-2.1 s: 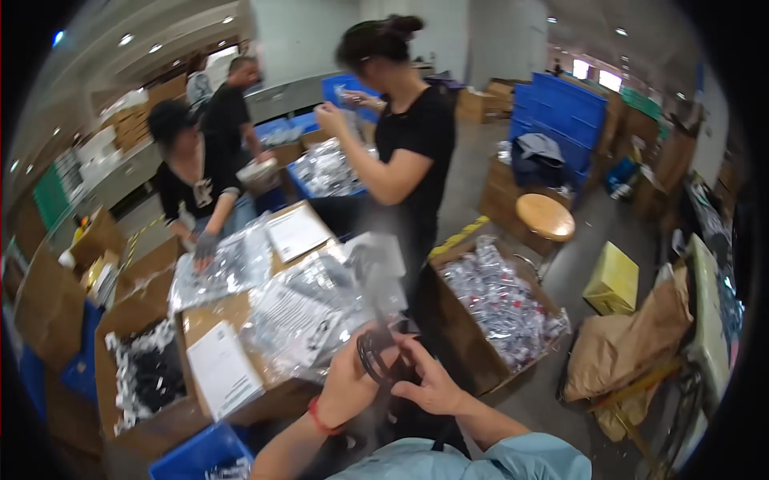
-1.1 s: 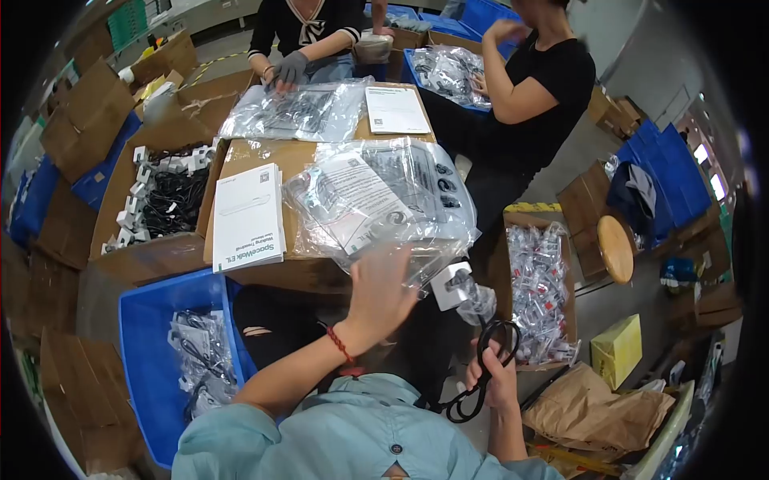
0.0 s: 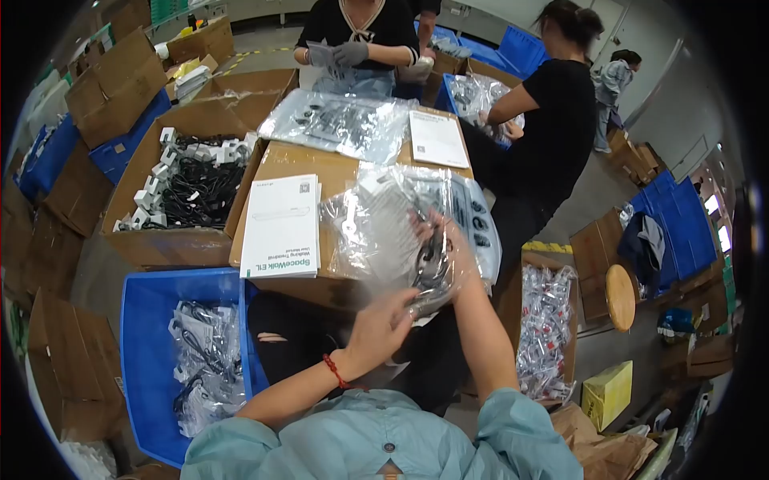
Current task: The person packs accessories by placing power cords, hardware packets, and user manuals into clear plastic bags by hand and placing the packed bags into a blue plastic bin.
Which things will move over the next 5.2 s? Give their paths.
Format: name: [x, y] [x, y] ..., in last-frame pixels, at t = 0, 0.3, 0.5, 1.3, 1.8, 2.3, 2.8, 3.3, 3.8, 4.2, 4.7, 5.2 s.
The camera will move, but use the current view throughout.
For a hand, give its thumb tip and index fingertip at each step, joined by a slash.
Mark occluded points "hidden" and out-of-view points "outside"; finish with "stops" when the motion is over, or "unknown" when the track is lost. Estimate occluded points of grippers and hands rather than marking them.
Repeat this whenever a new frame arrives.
black power cord with white plug: [423, 246] [416, 228] [414, 223] [391, 236] [303, 281] [132, 369] [189, 370] hidden hidden hidden hidden hidden
clear plastic bag: [390, 240] [383, 238] [389, 239] [400, 245] [346, 217] [151, 361] [185, 392] hidden hidden hidden hidden hidden
white user manual: [382, 216] [375, 218] [378, 217] hidden hidden [235, 386] [190, 371] hidden hidden hidden hidden hidden
left hand: [416, 311]/[417, 295] [405, 316]/[401, 308] [396, 319]/[394, 313] [368, 311]/[364, 308] [285, 202]/[291, 197] [50, 353]/[55, 342] [212, 425]/[214, 426] [308, 328]/[313, 326] [416, 248]/[414, 224] [409, 245]/[401, 217] [391, 212]/[385, 209] [415, 242]/[419, 223]
right hand: [430, 209]/[414, 214] [428, 196]/[411, 200] [425, 195]/[409, 197] [422, 206]/[402, 211] [470, 257]/[478, 234] [192, 282]/[181, 265] [240, 365]/[242, 363] [372, 318]/[374, 312] [444, 239]/[471, 220] [435, 243]/[452, 224] [444, 243]/[455, 227] [452, 228]/[460, 219]

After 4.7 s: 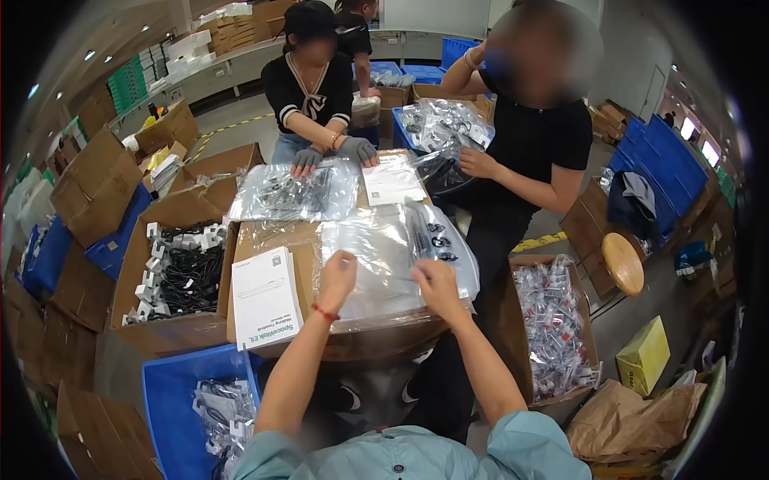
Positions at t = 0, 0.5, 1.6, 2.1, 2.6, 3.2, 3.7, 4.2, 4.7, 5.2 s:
left hand: [356, 264]/[351, 262] [384, 286]/[383, 267] [410, 293]/[402, 275] [388, 288]/[385, 280] [384, 292]/[387, 290] [363, 284]/[361, 280] [348, 271]/[344, 267] [354, 280]/[340, 261] [226, 338]/[224, 332] [234, 354]/[241, 351]
right hand: [413, 279]/[421, 260] [419, 262]/[425, 250] [438, 253]/[442, 248] [392, 286]/[398, 285] [388, 296]/[397, 299] [397, 287]/[410, 290] [442, 254]/[450, 262] [406, 267]/[401, 240] [287, 344]/[273, 328] [295, 339]/[287, 330]

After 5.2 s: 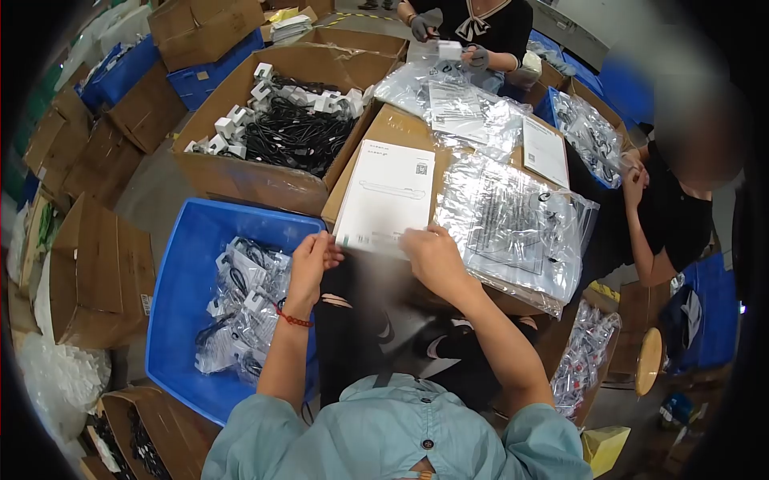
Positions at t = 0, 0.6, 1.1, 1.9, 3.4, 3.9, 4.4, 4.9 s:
clear plastic bag: [514, 226] [514, 226] [514, 226] [514, 222] [482, 218] [474, 220] [464, 224] [489, 235]
white user manual: [387, 198] [407, 225] [491, 261] [554, 251] [474, 187] [491, 203] [480, 198] [513, 214]
left hand: [328, 235]/[333, 234] [405, 260]/[416, 256] [478, 281]/[480, 265] [571, 185]/[572, 174] [558, 272]/[563, 264] [510, 303]/[522, 284] [492, 297]/[501, 282] [544, 331]/[554, 319]
right hand: [412, 252]/[407, 239] [447, 282]/[445, 263] [535, 326]/[542, 306] [589, 303]/[594, 286] [523, 220]/[509, 217] [559, 381]/[559, 379] [533, 396]/[532, 403] [589, 399]/[585, 397]

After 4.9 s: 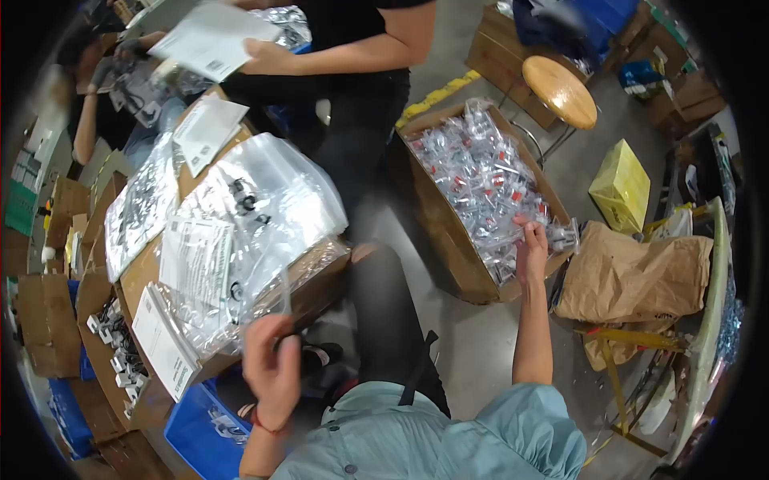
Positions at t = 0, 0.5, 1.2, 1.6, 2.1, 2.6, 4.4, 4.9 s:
clear plastic bag: [222, 276] [155, 336] [181, 316] [174, 324] [176, 322] [195, 316] [169, 296] [172, 297]
white user manual: [196, 258] [184, 269] [184, 269] [184, 269] [178, 281] [196, 263] [189, 264] [196, 266]
small hardware packet with red part: [529, 230] [231, 351] [359, 259] [283, 327] [217, 299] [195, 302] [185, 292] [178, 289]
left hand: [289, 341]/[281, 320] [204, 373]/[201, 343] [243, 343]/[225, 334] [233, 347]/[233, 340] [233, 359]/[220, 345] [130, 377]/[133, 373] [221, 323]/[208, 301] [151, 327]/[147, 320]
right hand: [529, 225]/[524, 227] [256, 344]/[243, 340] [392, 289]/[385, 275] [306, 344]/[302, 333] [234, 313]/[231, 304] [185, 310]/[209, 325] [216, 331]/[221, 333] [209, 333]/[209, 328]

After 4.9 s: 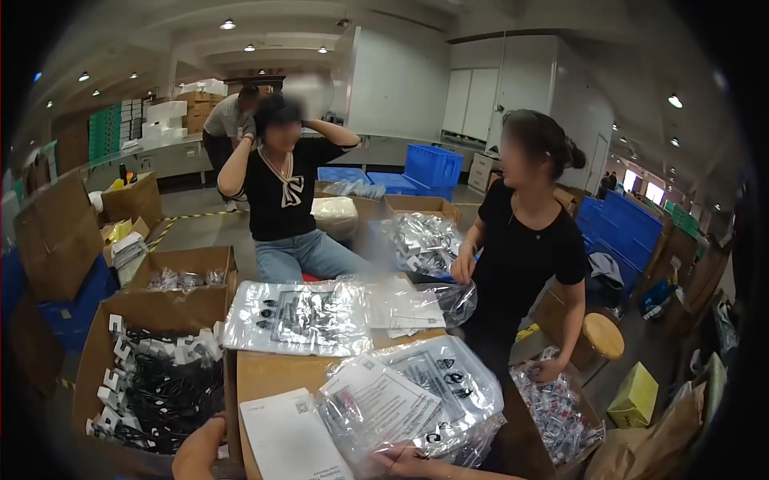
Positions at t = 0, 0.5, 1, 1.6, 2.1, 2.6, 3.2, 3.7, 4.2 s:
clear plastic bag: [384, 414] [402, 424] [417, 430] [417, 430] [414, 430] [420, 429] [405, 421] [408, 440] [404, 446]
white user manual: [387, 402] [387, 401] [387, 401] [387, 401] [387, 401] [390, 399] [379, 397] [373, 408] [372, 414]
small hardware packet with red part: [351, 410] [355, 415] [362, 422] [362, 422] [362, 422] [363, 422] [350, 411] stops
black power cord with white plug: hidden [212, 410] [488, 452] [505, 477] [507, 478] [460, 459] [403, 409] [402, 419] [408, 420]
left hand: [241, 415]/[226, 403] [224, 409]/[200, 357] [519, 451]/[485, 428] [524, 465]/[498, 446] [447, 466]/[442, 452] [442, 461]/[442, 446] [422, 479]/[422, 468] outside outside
right hand: [371, 457]/[366, 453] [376, 460]/[371, 456] outside/[493, 464] outside outside outside/[458, 467] [404, 406]/[396, 418] [411, 388]/[393, 405] [409, 416]/[409, 405]

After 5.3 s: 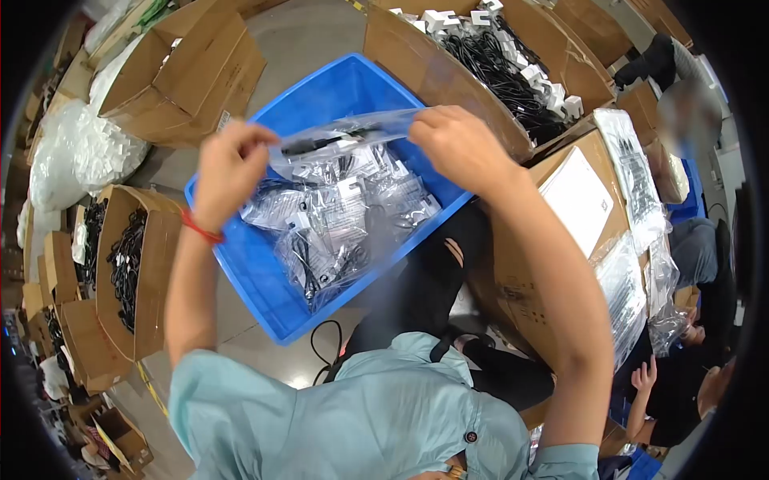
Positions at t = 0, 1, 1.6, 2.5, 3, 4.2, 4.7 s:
left hand: [262, 148]/[273, 141] [593, 333]/[610, 326] [602, 338]/[619, 326] [590, 322]/[607, 308] [589, 338]/[607, 325] unknown
right hand: [419, 144]/[426, 139] [612, 374]/[620, 374] [608, 350]/[615, 348] [616, 344]/[615, 347] [623, 347]/[627, 348] [620, 352]/[622, 355] [621, 359]/[623, 363]

